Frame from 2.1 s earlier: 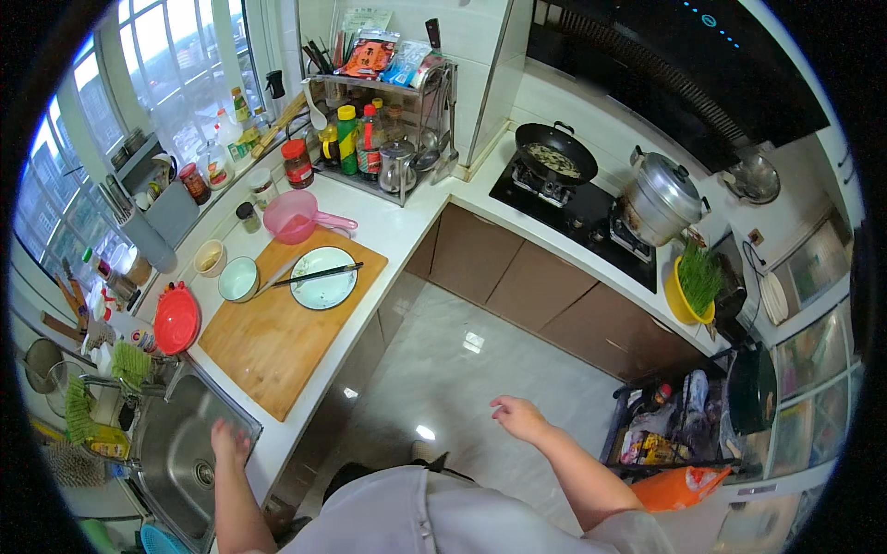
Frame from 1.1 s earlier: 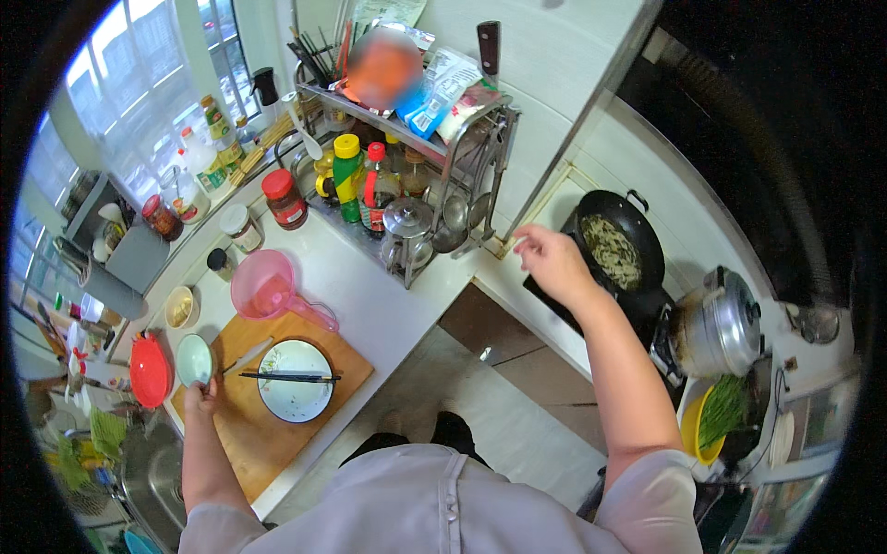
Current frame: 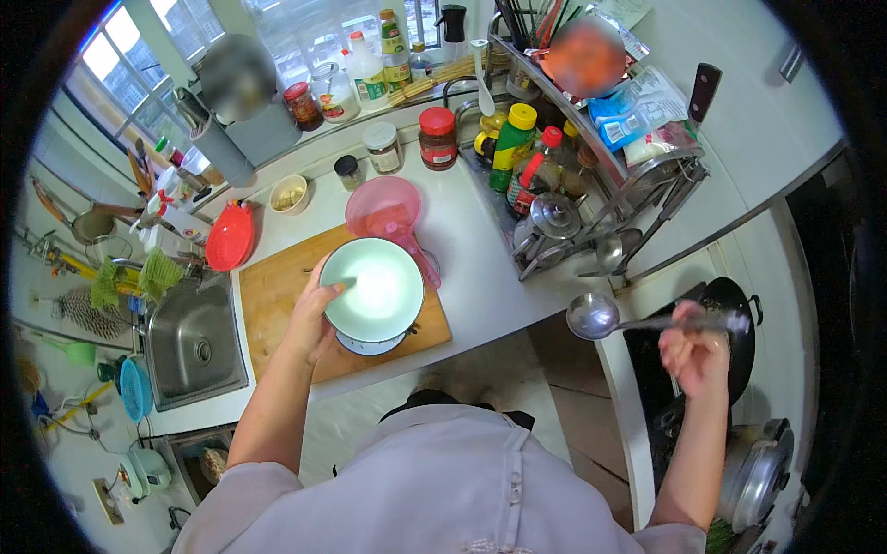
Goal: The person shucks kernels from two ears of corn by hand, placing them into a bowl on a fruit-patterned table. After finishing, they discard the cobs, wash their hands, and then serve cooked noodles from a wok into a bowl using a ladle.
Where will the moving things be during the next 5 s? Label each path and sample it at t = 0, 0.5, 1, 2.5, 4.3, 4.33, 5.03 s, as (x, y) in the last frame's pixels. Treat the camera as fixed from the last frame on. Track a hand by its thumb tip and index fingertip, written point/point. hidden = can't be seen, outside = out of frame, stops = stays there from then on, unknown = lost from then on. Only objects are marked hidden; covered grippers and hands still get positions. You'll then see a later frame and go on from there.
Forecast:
small pale green bowl: (370, 289) (199, 223) (533, 325) (632, 326) (625, 338) (623, 337) (669, 333)
long steel ladle: (644, 323) (706, 399) (735, 393) (731, 378) (718, 374) (711, 380) (717, 383)
left hand: (340, 287)/(346, 255) (204, 236)/(182, 220) (469, 308)/(476, 301) (583, 306)/(580, 294) (574, 319)/(574, 305) (572, 319)/(572, 305) (619, 323)/(621, 317)
right hand: (698, 319)/(680, 315) (706, 488)/(724, 438) (727, 427)/(721, 428) (726, 408)/(722, 410) (714, 395)/(711, 401) (711, 390)/(708, 396) (734, 404)/(724, 396)

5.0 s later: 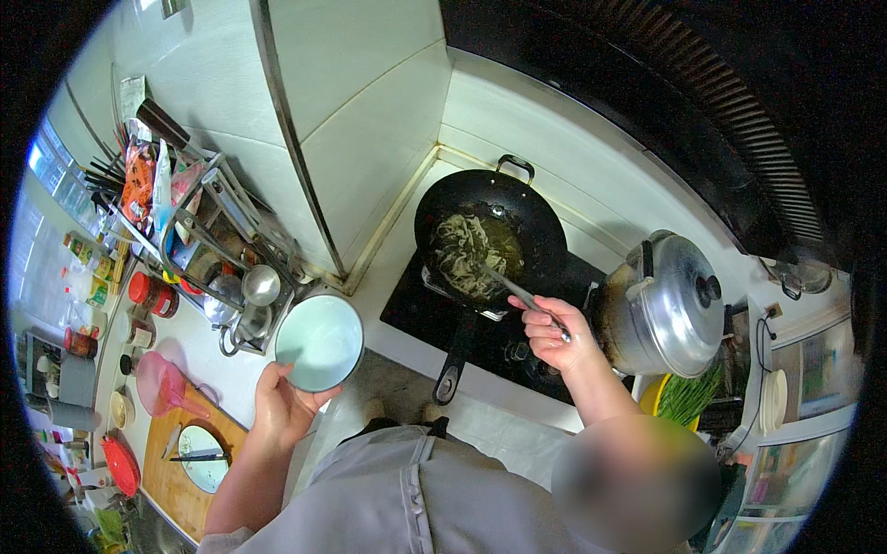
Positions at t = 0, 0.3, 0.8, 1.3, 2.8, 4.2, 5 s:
small pale green bowl: (319, 342) (384, 293) (418, 248) (441, 238) (471, 234) (540, 146) (489, 192)
long steel ladle: (511, 287) (541, 288) (574, 263) (610, 234) (530, 263) (540, 285) (568, 283)
serving of noodles with greens: (464, 251) (482, 252) (510, 233) (528, 207) (477, 234) (553, 128) (500, 185)
left hand: (290, 362)/(310, 343) (351, 311)/(357, 289) (404, 262)/(380, 240) (423, 245)/(411, 224) (458, 240)/(435, 228) (521, 130)/(528, 132) (467, 190)/(468, 188)
right hand: (540, 297)/(519, 301) (576, 299)/(545, 302) (624, 284)/(589, 283) (666, 245)/(624, 245) (572, 346)/(574, 330) (563, 302)/(544, 305) (620, 308)/(580, 304)

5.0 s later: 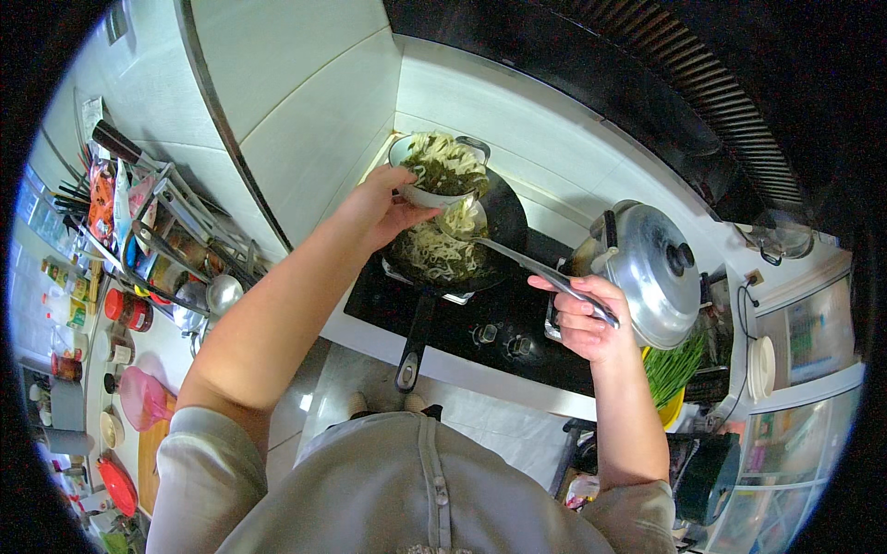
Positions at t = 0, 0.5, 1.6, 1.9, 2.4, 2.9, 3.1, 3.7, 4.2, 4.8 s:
small pale green bowl: (437, 173) (419, 193) (409, 190) (424, 198) (443, 138) (511, 88) (508, 109) (447, 187) (428, 215) (434, 214)
long steel ladle: (523, 259) (546, 242) (524, 259) (506, 229) (515, 256) (499, 260) (496, 259) (534, 253) (543, 227) (512, 235)
serving of noodles with greens: (443, 165) (431, 186) (413, 181) (427, 194) (450, 122) (528, 64) (524, 87) (451, 175) (439, 205) (446, 202)
left hand: (412, 174)/(416, 172) (397, 199)/(400, 192) (398, 201)/(389, 185) (403, 205)/(402, 199) (400, 114)/(411, 129) (463, 43)/(466, 71) (461, 64)/(465, 91) (405, 155)/(423, 176) (395, 186)/(404, 206) (405, 195)/(412, 208)
right hand: (581, 281)/(537, 279) (606, 275)/(557, 267) (567, 310)/(538, 301) (550, 301)/(523, 273) (532, 299)/(530, 300) (522, 286)/(510, 287) (531, 282)/(505, 281) (582, 271)/(537, 269) (604, 256)/(554, 252) (550, 310)/(539, 296)

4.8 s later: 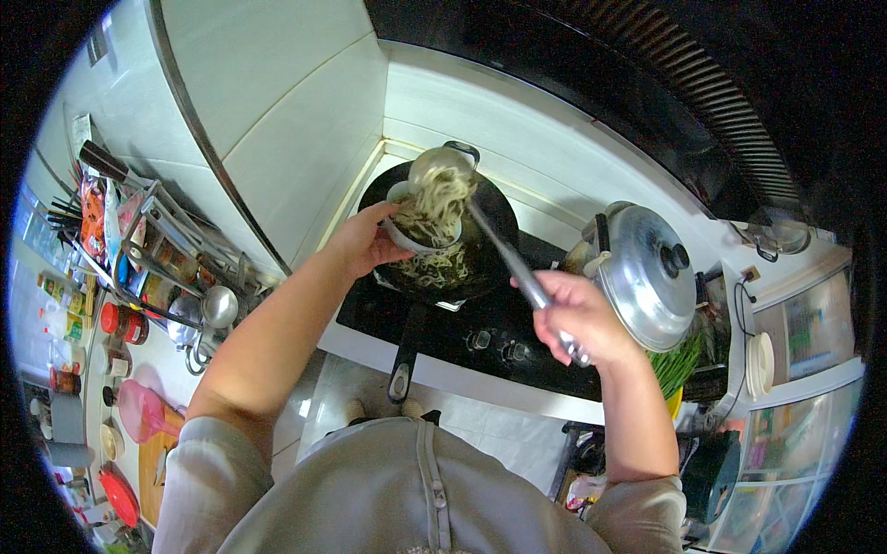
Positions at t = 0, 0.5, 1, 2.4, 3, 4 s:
small pale green bowl: (423, 222) (419, 210) (415, 211) (518, 52) (500, 134) (414, 247)
long steel ladle: (499, 244) (531, 224) (510, 236) (485, 266) (489, 270) (505, 252)
serving of noodles with greens: (432, 211) (422, 209) (416, 210) (583, 40) (513, 112) (416, 247)
left hand: (392, 204)/(400, 216) (383, 207)/(398, 212) (382, 206)/(395, 215) outside/(485, 38) (453, 75)/(469, 123) (388, 212)/(396, 227)
right hand: (540, 320)/(528, 305) (556, 312)/(539, 279) (546, 318)/(523, 289) (493, 292)/(498, 299) (503, 294)/(492, 295) (566, 292)/(518, 278)

